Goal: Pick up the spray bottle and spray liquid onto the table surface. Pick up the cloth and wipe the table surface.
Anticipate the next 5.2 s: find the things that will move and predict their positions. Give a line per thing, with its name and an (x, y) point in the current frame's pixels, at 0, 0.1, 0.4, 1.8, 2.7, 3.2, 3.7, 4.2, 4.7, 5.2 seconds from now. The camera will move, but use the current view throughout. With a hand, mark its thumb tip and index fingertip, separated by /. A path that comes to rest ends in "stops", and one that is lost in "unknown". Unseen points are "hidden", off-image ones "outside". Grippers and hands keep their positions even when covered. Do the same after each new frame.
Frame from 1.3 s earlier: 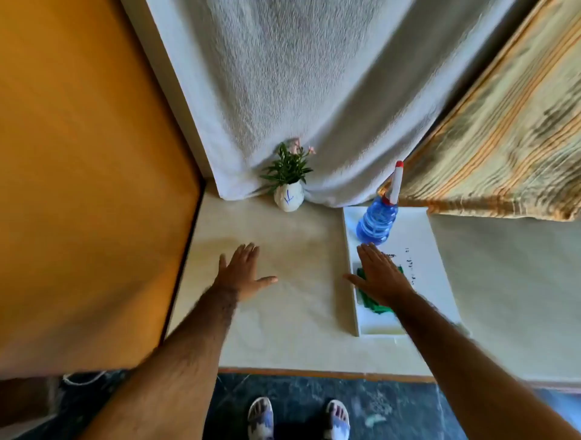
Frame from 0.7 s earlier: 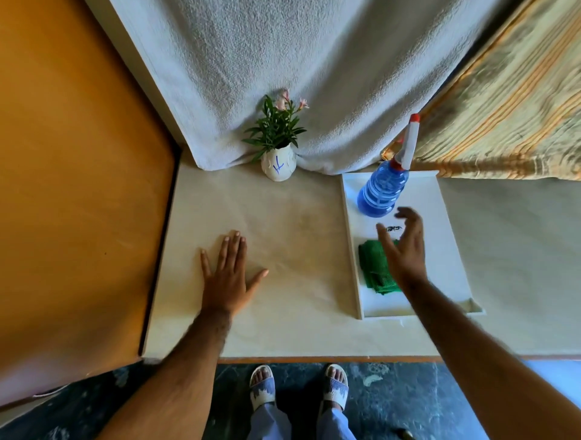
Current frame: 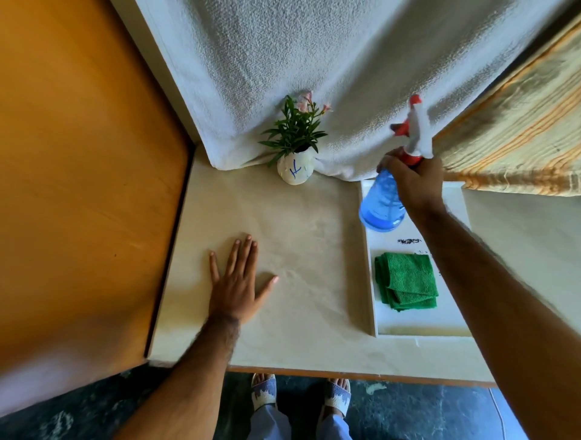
blue spray bottle: (392, 186) (366, 203) (325, 245) (418, 189) (417, 195) stops
folded green cloth: (406, 280) (406, 280) (406, 280) (406, 280) (402, 278) (401, 272) (291, 187) (287, 181) (277, 198) (290, 185)
right hand: (386, 166)/(385, 157) (352, 181)/(348, 164) (301, 212)/(298, 205) (429, 165)/(435, 148) (379, 293)/(394, 257) (416, 289)/(404, 251) (295, 195)/(281, 187) (298, 190)/(279, 184) (293, 202)/(268, 198) (301, 197)/(283, 192)

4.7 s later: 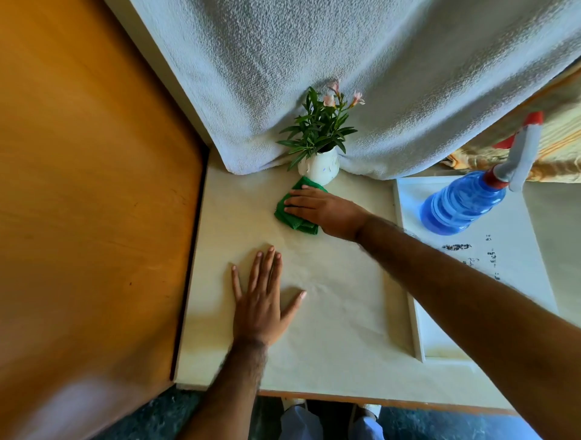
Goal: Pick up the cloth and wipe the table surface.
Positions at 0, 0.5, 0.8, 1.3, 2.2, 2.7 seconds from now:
folded green cloth: (302, 206) (316, 192) (318, 208) (315, 187) (327, 232) (454, 291)
right hand: (319, 209)/(291, 205) (328, 202)/(308, 198) (325, 219)/(309, 211) (320, 193)/(305, 192) (352, 241)/(322, 220) (464, 313)/(452, 269)

